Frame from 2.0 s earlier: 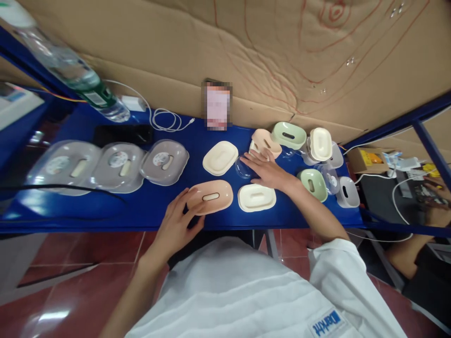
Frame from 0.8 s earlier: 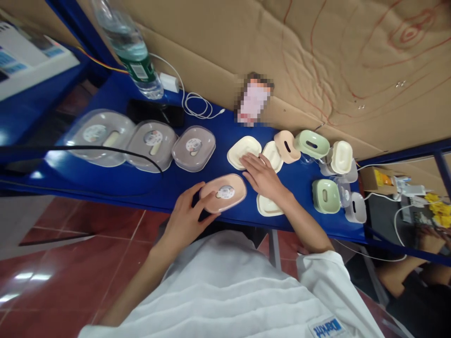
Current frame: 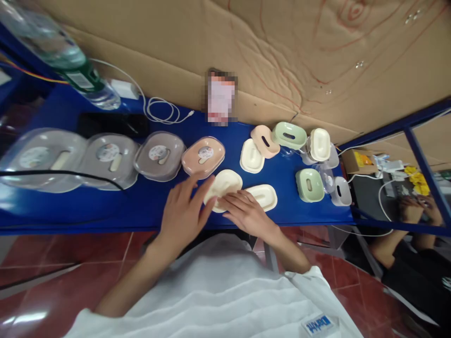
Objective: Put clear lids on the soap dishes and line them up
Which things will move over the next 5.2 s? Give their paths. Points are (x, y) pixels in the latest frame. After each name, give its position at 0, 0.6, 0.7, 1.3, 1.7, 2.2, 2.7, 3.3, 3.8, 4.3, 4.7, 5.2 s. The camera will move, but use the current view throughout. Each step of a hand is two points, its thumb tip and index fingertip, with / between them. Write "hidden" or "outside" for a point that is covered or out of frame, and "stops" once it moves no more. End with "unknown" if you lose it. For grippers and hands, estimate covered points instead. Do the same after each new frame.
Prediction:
cream soap dish base: (223, 190) (210, 203) (210, 204) hidden hidden hidden hidden hidden hidden hidden hidden hidden
peach slotted soap dish tray: (266, 141) (258, 150) (234, 177) (202, 203) (209, 199) (208, 200) (209, 198) (215, 197) (215, 195) (214, 194) (216, 201) (211, 201)
clear lid with sticker: hidden hidden hidden hidden hidden hidden (283, 143) (282, 142) (277, 143) (254, 172) (223, 212) (212, 202)
cream soap dish base: (320, 144) (320, 144) (320, 144) (320, 144) (320, 144) (320, 144) (310, 147) (295, 162) (283, 174) stops
left hand: (214, 196)/(213, 176) (202, 220)/(190, 192) (199, 221)/(185, 187) (195, 221)/(193, 196) (201, 216)/(204, 195) (200, 216)/(204, 196) (202, 216)/(201, 195) (207, 212)/(204, 187) (206, 211)/(202, 184) (206, 212)/(202, 185) (210, 218)/(202, 183) (211, 219)/(205, 188)
right hand: (229, 213)/(219, 202) (257, 171)/(255, 159) (245, 196)/(239, 185) (225, 219)/(216, 206) (224, 213)/(219, 205) (292, 158)/(299, 142) (286, 147)/(294, 135) (284, 142)/(289, 136) (271, 144)/(283, 142) unknown

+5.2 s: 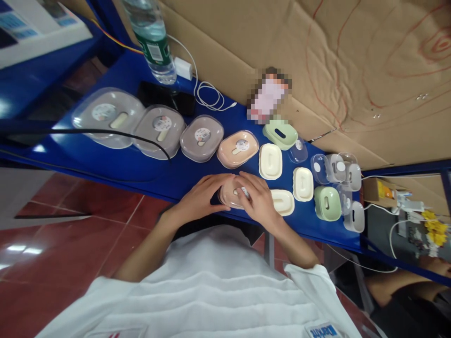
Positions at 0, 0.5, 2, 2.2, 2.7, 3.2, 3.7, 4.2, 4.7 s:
peach slotted soap dish tray: (233, 192) (231, 195) (207, 176) (210, 167) (218, 158) stops
clear lid with sticker: (236, 192) (233, 195) (208, 175) (210, 166) (218, 155) stops
cream soap dish base: (280, 202) (280, 202) (280, 202) (280, 202) (280, 202) (280, 202) (265, 201) (248, 190) hidden
green slotted soap dish tray: (280, 133) (280, 133) (280, 133) (280, 133) (280, 133) (280, 133) (280, 133) (297, 143) (245, 191)
left hand: (231, 208)/(233, 178) (230, 209)/(233, 179) (200, 195)/(198, 169) (205, 182)/(204, 156) (211, 177)/(208, 154) (230, 188)/(237, 177) (253, 218)/(257, 209) (235, 200)/(242, 194) (230, 204)/(243, 188)

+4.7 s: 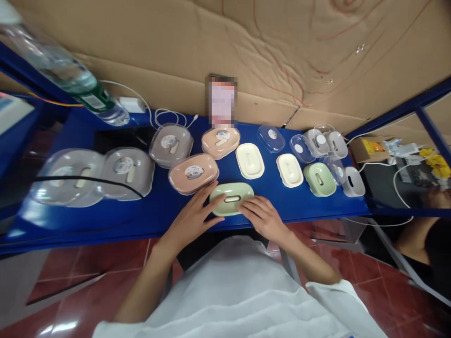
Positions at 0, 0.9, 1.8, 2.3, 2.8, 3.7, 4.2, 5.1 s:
green slotted soap dish tray: (232, 198) (235, 204) (237, 205) (231, 197) (237, 166) stops
clear lid with sticker: (271, 137) (251, 184) (236, 204) (231, 195) (238, 164) stops
cream soap dish base: (290, 170) (290, 170) (290, 170) (290, 170) (262, 187) (261, 199) hidden hidden
green slotted soap dish tray: (320, 179) (320, 179) (320, 179) (320, 179) (320, 179) (317, 174) (253, 204) (248, 200)
clear lid with sticker: (301, 148) (301, 148) (301, 148) (301, 148) (301, 148) (301, 148) (301, 148) (289, 164)
left hand: (221, 216)/(227, 197) (227, 220)/(219, 188) (227, 222)/(224, 192) (225, 216)/(229, 209) (263, 213)/(266, 203) (246, 213)/(246, 210) (238, 217)/(239, 204) (236, 223)/(243, 208)
right hand: (246, 215)/(233, 210) (260, 201)/(255, 181) (247, 221)/(234, 210) (279, 186)/(282, 168) (295, 203)/(288, 187) (311, 184)/(309, 176) (250, 222)/(239, 215) (306, 163)/(299, 155)

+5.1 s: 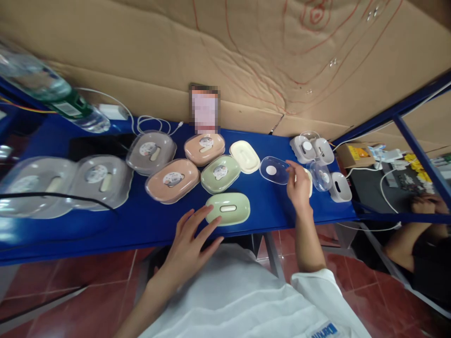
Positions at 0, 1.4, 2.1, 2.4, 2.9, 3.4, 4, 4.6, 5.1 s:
green slotted soap dish tray: (228, 208) (232, 202) (241, 204) (243, 204) (236, 209) (234, 206) (163, 150) stops
clear lid with sticker: (274, 170) (231, 207) (241, 203) (245, 202) (235, 207) (233, 205) (161, 145) stops
cream soap dish base: (245, 157) (245, 157) (245, 157) (245, 157) (245, 157) (245, 157) (245, 157) (247, 192) (226, 209)
left hand: (216, 232)/(222, 217) (224, 223)/(225, 203) (234, 220)/(240, 206) (237, 220)/(244, 203) (228, 229)/(229, 210) (193, 239)/(186, 214) (158, 233)/(165, 231) (234, 221)/(246, 211) (226, 224)/(231, 222)
right hand: (289, 170)/(283, 161) (241, 204)/(236, 190) (247, 222)/(249, 189) (250, 221)/(256, 189) (244, 225)/(237, 208) (239, 222)/(231, 204) (175, 167)/(180, 132) (279, 200)/(273, 189) (292, 158)/(290, 148)

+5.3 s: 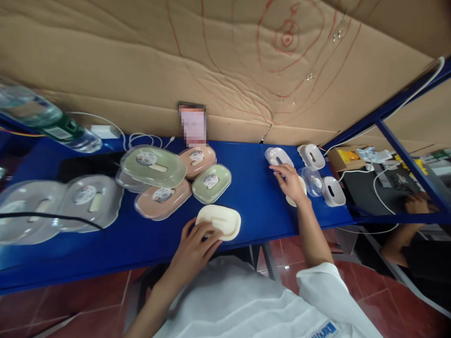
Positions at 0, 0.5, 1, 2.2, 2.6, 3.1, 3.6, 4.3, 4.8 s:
cream soap dish base: (218, 223) (228, 220) hidden hidden hidden hidden hidden hidden hidden
lilac slotted soap dish tray: (280, 160) (272, 162) (221, 219) (221, 227) (218, 230) (224, 226) (222, 223) (238, 211) (245, 161)
clear lid with sticker: (274, 157) (246, 169) (246, 169) (251, 204) (222, 228) (226, 225) (224, 221) (239, 209) (246, 159)
left hand: (217, 239)/(223, 236) (214, 237)/(221, 227) (215, 238)/(222, 223) (209, 241)/(202, 216) (209, 243)/(202, 216) (210, 241)/(209, 217) (210, 237)/(208, 215) (207, 235)/(206, 216) (203, 234)/(209, 226)
right hand: (276, 172)/(270, 168) (271, 172)/(270, 163) (236, 241)/(224, 232) (246, 221)/(248, 199) (226, 249)/(216, 231) (231, 244)/(224, 228) (230, 244)/(221, 225) (245, 227)/(239, 208) (245, 171)/(250, 152)

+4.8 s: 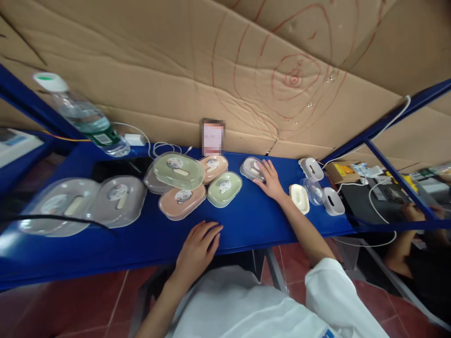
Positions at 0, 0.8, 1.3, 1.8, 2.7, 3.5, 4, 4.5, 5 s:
cream soap dish base: (300, 198) (300, 198) (257, 220) (234, 225) hidden hidden hidden hidden hidden
lilac slotted soap dish tray: (333, 201) (333, 201) (333, 201) (290, 206) (231, 223) (235, 225) (228, 226) (239, 218) (269, 198)
clear lid with sticker: (314, 191) (314, 191) (304, 188) (304, 188) (304, 186) (249, 216) (229, 224) (241, 219) (270, 200)
left hand: (216, 234)/(222, 228) (219, 238)/(226, 224) (247, 233)/(256, 227) (232, 235)/(230, 214) (221, 238)/(224, 220) (222, 242)/(217, 215) (217, 241)/(216, 213) (216, 237)/(219, 216) (216, 240)/(221, 227)
right hand: (253, 178)/(257, 162) (295, 208)/(292, 200) (300, 207)/(301, 198) (293, 227)/(293, 215) (301, 191)/(315, 185) (256, 233)/(255, 214) (235, 246)/(226, 235) (239, 237)/(239, 219) (267, 209)/(270, 197)

